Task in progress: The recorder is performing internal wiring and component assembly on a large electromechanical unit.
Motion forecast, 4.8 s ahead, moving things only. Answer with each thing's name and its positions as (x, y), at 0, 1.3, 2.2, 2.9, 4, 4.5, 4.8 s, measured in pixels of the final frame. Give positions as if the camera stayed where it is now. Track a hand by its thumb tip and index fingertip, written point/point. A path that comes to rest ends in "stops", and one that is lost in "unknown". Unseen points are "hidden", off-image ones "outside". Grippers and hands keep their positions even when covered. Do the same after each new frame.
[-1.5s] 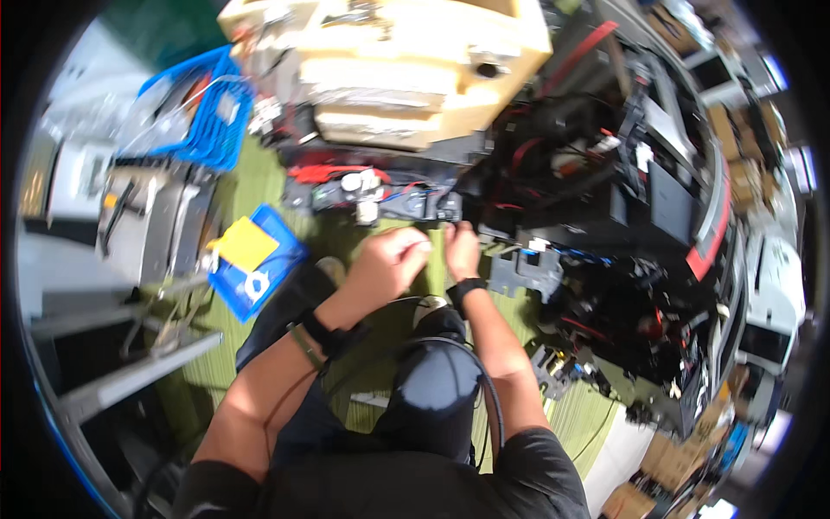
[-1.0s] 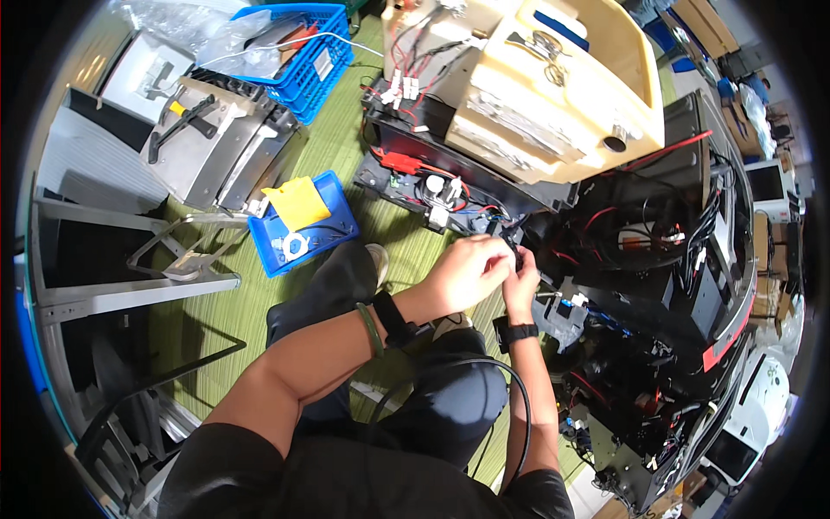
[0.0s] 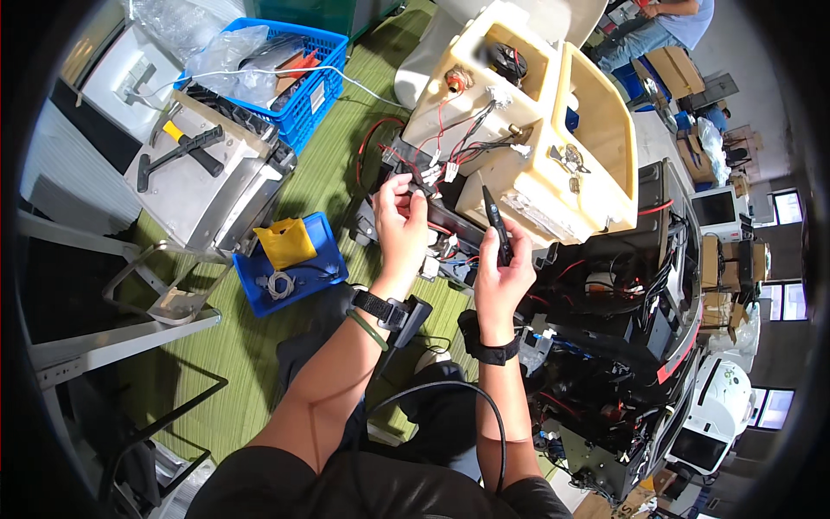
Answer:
black pen-style voltage tester: (497, 224) (472, 223) (480, 233) (479, 225) (468, 219) (473, 212) (469, 210)
left hand: (420, 195)/(413, 182) (370, 202)/(370, 192) (452, 307)/(458, 326) (455, 313)/(461, 331) (454, 305)/(461, 326) (453, 304)/(460, 322) (447, 298)/(455, 316)
right hand: (493, 232)/(505, 221) (469, 230)/(484, 220) (476, 240)/(488, 231) (473, 232)/(486, 221) (464, 226)/(476, 216) (471, 223)/(478, 211) (467, 218)/(476, 206)

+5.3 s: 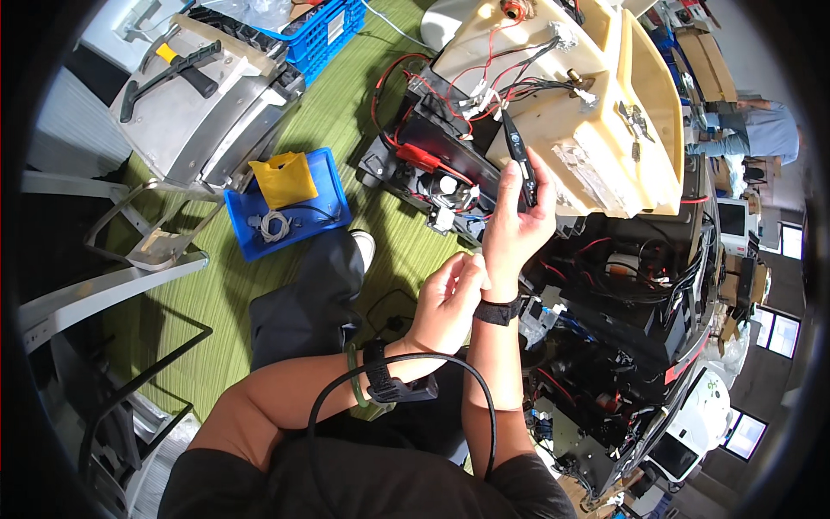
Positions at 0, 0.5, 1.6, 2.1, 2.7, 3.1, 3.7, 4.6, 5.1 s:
black pen-style voltage tester: (517, 156) (526, 172) (470, 224) (465, 233) (466, 222) (462, 211) (462, 210) (451, 212) (452, 208)
left hand: (479, 261)/(484, 284) (492, 263)/(498, 285) (510, 275)/(513, 298) (511, 278)/(512, 301) (516, 277)/(516, 301) (516, 279)/(518, 300) (514, 278)/(517, 300) (503, 278)/(507, 298) (505, 282)/(502, 305)
right hand: (514, 168)/(528, 155) (540, 195)/(524, 191) (465, 222)/(474, 218) (460, 230)/(471, 225) (460, 225)/(471, 217) (456, 214)/(468, 209) (454, 211)/(467, 210) (443, 212)/(457, 215) (443, 212)/(456, 218)

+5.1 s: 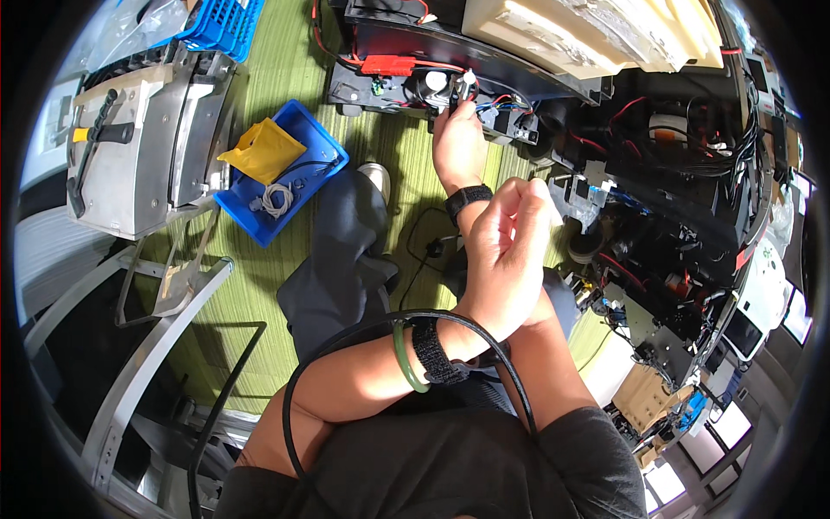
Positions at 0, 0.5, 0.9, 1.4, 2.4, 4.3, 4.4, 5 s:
black pen-style voltage tester: (454, 104) (459, 100) (459, 97) (460, 97) (516, 127) (503, 115) stops
left hand: (541, 190)/(546, 222) (538, 188)/(547, 224) (541, 188)/(547, 221) (546, 188)/(552, 218) (605, 231)/(600, 249) (578, 256)/(567, 262) stops
right hand: (445, 112)/(462, 114) (449, 108)/(463, 110) (449, 102)/(464, 106) (451, 101)/(464, 105) (511, 130)/(523, 117) (502, 123)/(509, 122) stops

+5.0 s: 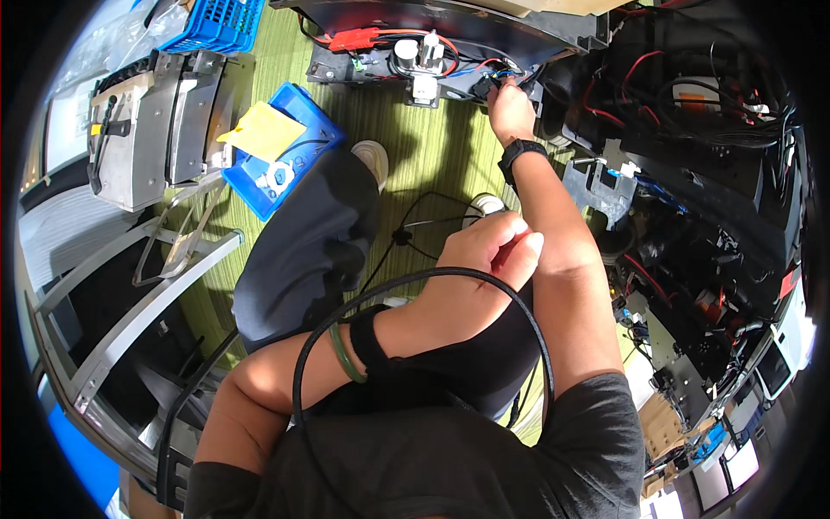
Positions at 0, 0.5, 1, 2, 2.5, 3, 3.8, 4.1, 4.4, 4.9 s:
black pen-style voltage tester: (498, 84) (488, 98) (471, 98) (463, 99) (467, 98) (490, 81) (596, 115) (605, 126) (619, 144) (616, 144)
left hand: (534, 246)/(522, 256) (540, 244)/(530, 260) (536, 240)/(529, 254) (563, 234)/(548, 236) (563, 225)/(554, 221) (581, 226)/(570, 224) (575, 219)/(567, 241) (577, 206)/(571, 225) (590, 206)/(580, 228) (596, 200)/(584, 222)
right hand: (496, 89)/(504, 92) (480, 101)/(485, 92) (466, 103)/(471, 95) (466, 105)/(470, 98) (465, 96)/(474, 97) (494, 90)/(501, 78) (597, 129)/(603, 124) (606, 143)/(619, 132) (614, 156)/(630, 146) (608, 155)/(628, 144)

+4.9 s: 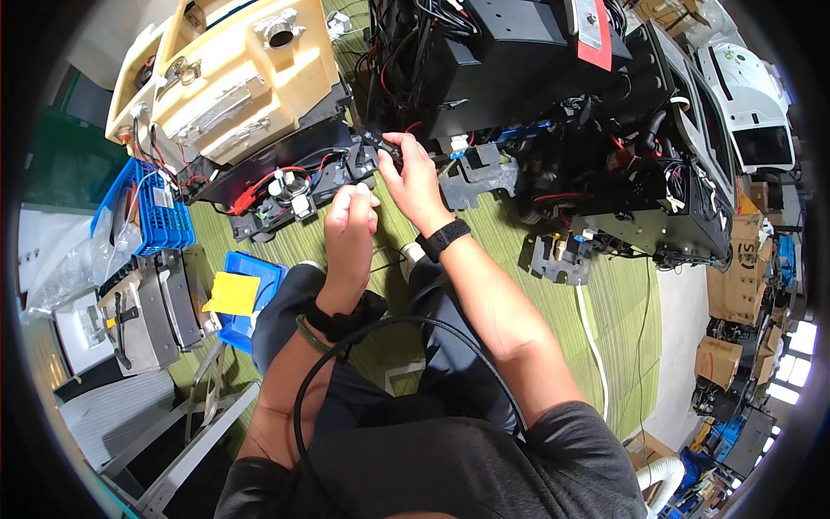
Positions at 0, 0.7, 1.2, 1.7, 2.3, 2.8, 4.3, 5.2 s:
black pen-style voltage tester: (383, 145) (375, 144) (364, 137) (360, 139) (359, 146) (376, 177) (363, 180) (360, 186)
left hand: (362, 186)/(373, 202) (356, 192)/(368, 209) (338, 195)/(352, 212) (341, 195)/(352, 209) (353, 202)/(364, 217) (368, 218)/(375, 230) (358, 231)/(363, 239) (357, 230)/(363, 238)
right hand: (384, 155)/(390, 137) (377, 153)/(386, 140) (368, 147)/(378, 137) (361, 147)/(371, 138) (361, 152)/(369, 146) (375, 181)/(381, 174) (363, 185)/(368, 177) (360, 190)/(367, 183)

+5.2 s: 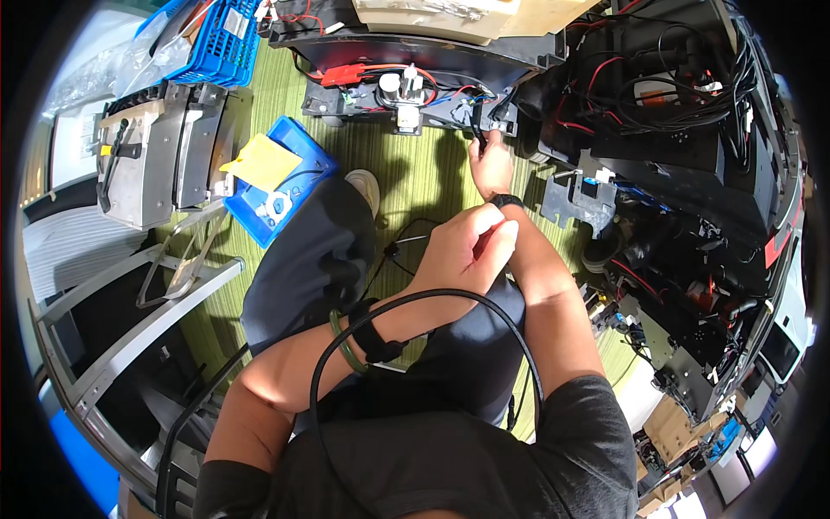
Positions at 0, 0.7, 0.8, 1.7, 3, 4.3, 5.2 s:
black pen-style voltage tester: (479, 136) (477, 130) (477, 130) (477, 137) (469, 123) hidden (497, 114)
left hand: (507, 230)/(502, 239) (506, 231)/(502, 237) (506, 230)/(502, 238) (508, 228)/(501, 239) (511, 228)/(505, 233) (518, 229)/(512, 238) (534, 223)/(533, 221)

